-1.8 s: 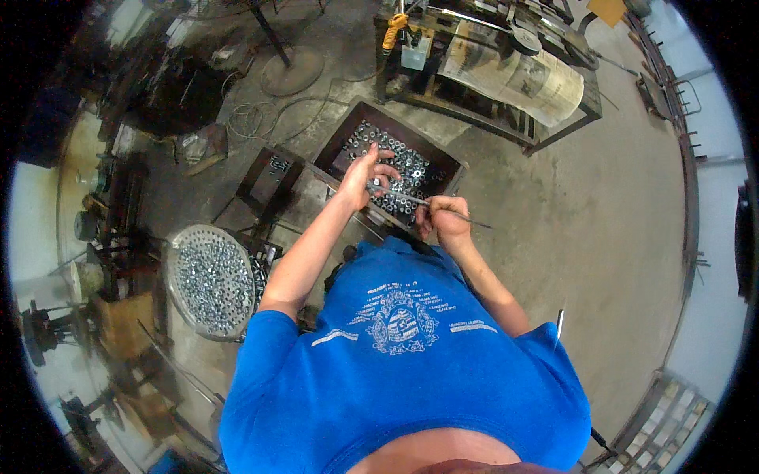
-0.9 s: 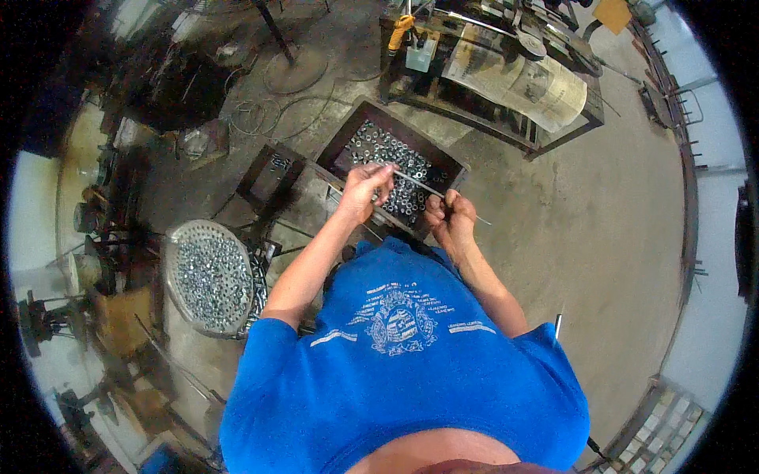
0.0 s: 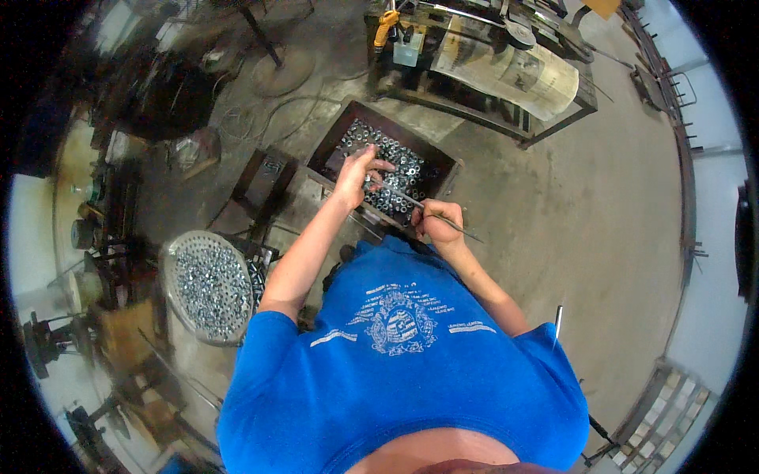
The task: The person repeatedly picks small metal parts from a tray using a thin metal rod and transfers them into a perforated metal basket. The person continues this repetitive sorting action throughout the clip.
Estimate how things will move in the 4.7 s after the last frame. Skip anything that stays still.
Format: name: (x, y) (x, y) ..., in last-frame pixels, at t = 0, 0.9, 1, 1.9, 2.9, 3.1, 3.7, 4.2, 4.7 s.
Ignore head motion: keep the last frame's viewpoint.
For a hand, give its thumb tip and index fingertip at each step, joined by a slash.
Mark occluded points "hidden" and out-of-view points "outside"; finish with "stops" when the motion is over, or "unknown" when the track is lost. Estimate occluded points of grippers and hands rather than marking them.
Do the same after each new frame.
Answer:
thin metal rod: (427, 209) (427, 200) (429, 196) (435, 187) (431, 200) (434, 198) (434, 197) (424, 191) (439, 208)
handful of shiny metal nuts: (370, 181) (375, 189) (375, 186) (364, 165) (374, 170) (373, 168) (382, 170) (394, 180) hidden
left hand: (372, 145)/(381, 153) (374, 156)/(387, 160) (375, 153)/(387, 159) (359, 131)/(371, 142) (379, 148)/(386, 140) (379, 145)/(387, 138) (379, 146)/(392, 144) (395, 175)/(401, 181) (387, 162)/(379, 153)
right hand: (423, 218)/(427, 226) (428, 211)/(431, 218) (442, 204)/(443, 209) (450, 195)/(449, 201) (436, 205)/(440, 214) (440, 208)/(444, 217) (451, 199)/(451, 207) (441, 199)/(442, 205) (460, 208)/(460, 222)

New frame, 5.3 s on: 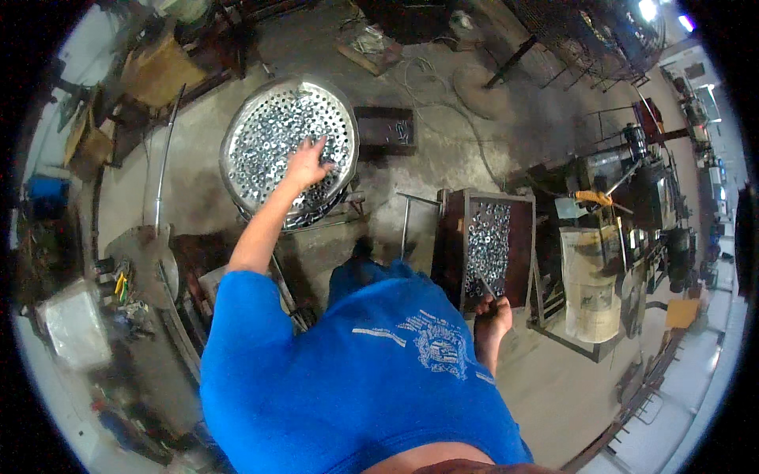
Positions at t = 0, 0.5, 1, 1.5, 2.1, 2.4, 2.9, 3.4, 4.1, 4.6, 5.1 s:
thin metal rod: (492, 295) (477, 283) (479, 287) (477, 293) (476, 298) (477, 301) (485, 269) (511, 280) (502, 298) (520, 300) (514, 337)
handful of shiny metal nuts: hidden hidden hidden hidden (329, 147) (319, 155) (386, 173) (457, 224) (480, 263) (490, 276) (498, 256)
left hand: (334, 166)/(327, 138) (344, 170)/(341, 144) (341, 166)/(341, 147) (339, 166)/(337, 148) (333, 152)/(332, 143) (322, 142)/(326, 139) (393, 161)/(403, 160) (471, 217)/(478, 220) (499, 246)/(504, 261) (512, 269)/(511, 270) (518, 243)/(513, 250)
right hand: (502, 302)/(498, 307) (491, 293)/(488, 299) (491, 294)/(485, 299) (490, 299)/(483, 304) (487, 305)/(483, 310) (488, 307)/(485, 313) (494, 284)/(491, 292) (520, 303)/(516, 304) (515, 311)/(510, 317) (522, 324)/(517, 326) (510, 347)/(508, 354)

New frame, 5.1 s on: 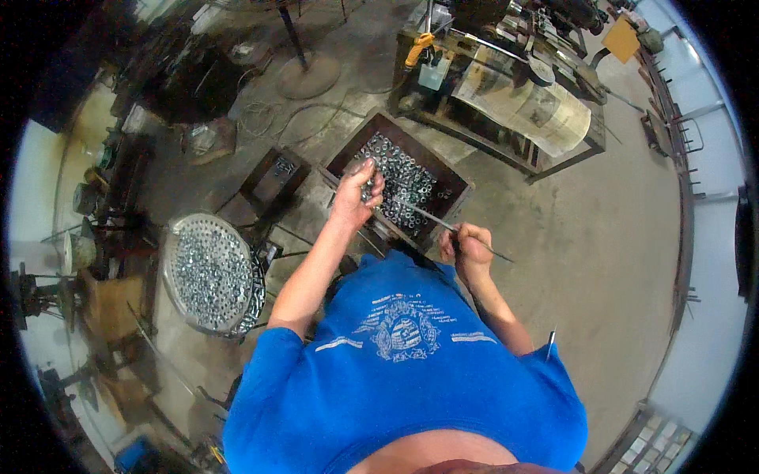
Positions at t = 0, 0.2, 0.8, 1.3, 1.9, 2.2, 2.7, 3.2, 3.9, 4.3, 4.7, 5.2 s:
thin metal rod: (453, 229) (457, 226) (437, 207) (454, 227) (454, 224) (449, 219) (442, 204) (449, 220) (452, 216) (451, 207) (463, 214) (447, 224)
handful of shiny metal nuts: (369, 187) (376, 168) (395, 184) (396, 179) (396, 173) (402, 186) (414, 199) (394, 182) (395, 194) (399, 203) (385, 186) (375, 193)
left hand: (370, 162)/(375, 170) (370, 144)/(386, 157) (388, 151)/(415, 170) (387, 149)/(412, 169) (391, 143)/(412, 162) (404, 158)/(413, 168) (418, 169)/(426, 177) (403, 159)/(410, 162) (406, 164)/(420, 183) (415, 183)/(419, 188) (395, 158)/(403, 169) (380, 161)/(395, 175)
right hand: (459, 240)/(465, 247) (461, 241)/(466, 248) (435, 228)/(442, 233) (451, 247)/(458, 248) (451, 244)/(457, 246) (439, 233)/(446, 234) (443, 215)/(440, 225) (448, 233)/(451, 241) (468, 220)/(469, 227) (464, 215)/(464, 220) (476, 216)/(476, 222) (450, 237)/(457, 243)

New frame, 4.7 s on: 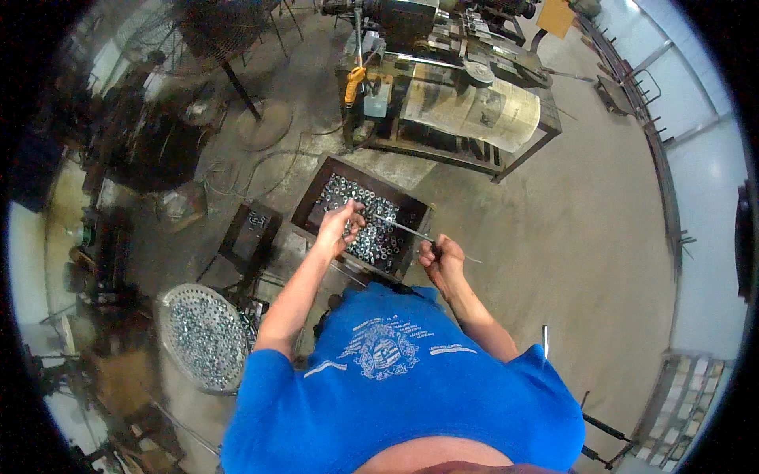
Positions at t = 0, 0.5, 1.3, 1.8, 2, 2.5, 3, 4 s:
thin metal rod: (427, 238) (410, 254) (399, 244) (389, 239) (421, 239) (407, 246) stops
handful of shiny metal nuts: (349, 226) (340, 236) (329, 255) (363, 257) (342, 231) (349, 236) (358, 242) (352, 238)
left hand: (352, 198)/(363, 206) (338, 205)/(356, 214) (329, 224)/(350, 230) (371, 231)/(376, 231) (345, 205)/(353, 211) (343, 202)/(369, 215) (361, 212)/(377, 222) (353, 202)/(366, 211)
right hand: (440, 237)/(441, 243) (416, 265)/(424, 269) (417, 242)/(421, 252) (408, 242)/(411, 249) (436, 242)/(436, 248) (413, 258)/(419, 264) (424, 247)/(424, 254) (408, 256)/(412, 265)

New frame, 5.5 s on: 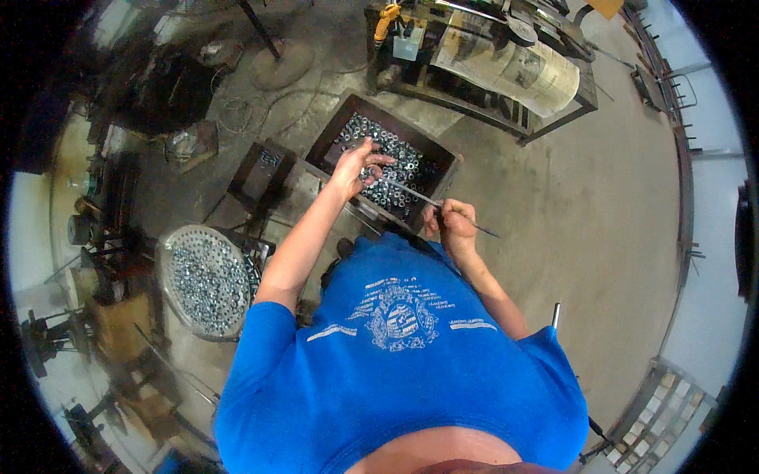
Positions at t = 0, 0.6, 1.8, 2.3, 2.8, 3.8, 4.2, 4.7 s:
thin metal rod: (438, 206) (435, 205) (444, 190) (435, 208) (427, 188) (439, 201) (434, 199) (435, 190)
handful of shiny metal nuts: (365, 173) (374, 188) (375, 181) (376, 188) (390, 193) (365, 162) (372, 168) (384, 188)
left hand: (369, 137)/(382, 148) (383, 148)/(394, 162) (373, 152)/(388, 162) (383, 161)/(393, 161) (398, 164)/(409, 162) (354, 129)/(372, 134) (361, 132)/(379, 137) (397, 170)/(403, 168)
right hand: (445, 214)/(447, 222) (447, 209)/(450, 216) (452, 194)/(452, 206) (434, 219)/(439, 227) (446, 195)/(445, 200) (447, 211)/(449, 217) (447, 204)/(450, 210) (451, 194)/(451, 202)

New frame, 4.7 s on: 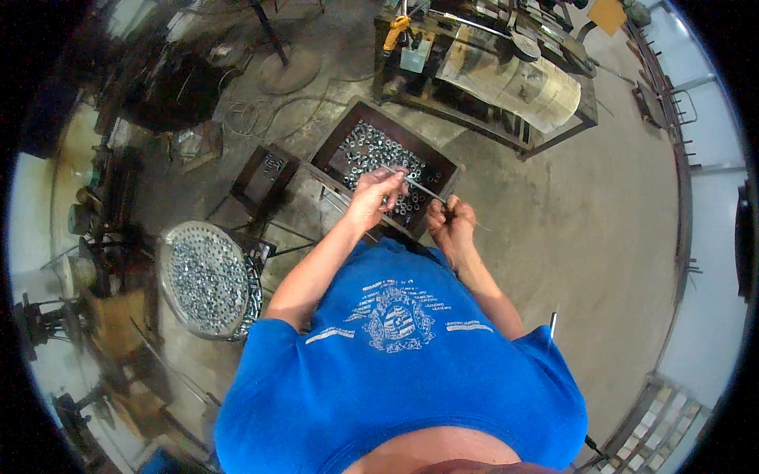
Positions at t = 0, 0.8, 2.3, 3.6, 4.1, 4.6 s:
thin metal rod: (436, 197) (442, 210) (438, 205) (371, 211) (371, 219) (384, 217)
handful of shiny metal nuts: (387, 193) (380, 173) hidden hidden hidden hidden
left hand: (401, 176)/(406, 174) (383, 159)/(389, 149) (341, 181)/(329, 165) (235, 262)/(224, 257) (230, 254)/(224, 254) (228, 257)/(221, 255)
right hand: (452, 202)/(451, 209) (447, 216)/(449, 225) (454, 203)/(452, 210) (383, 204)/(385, 208) (382, 210)/(383, 215) (396, 209)/(397, 216)

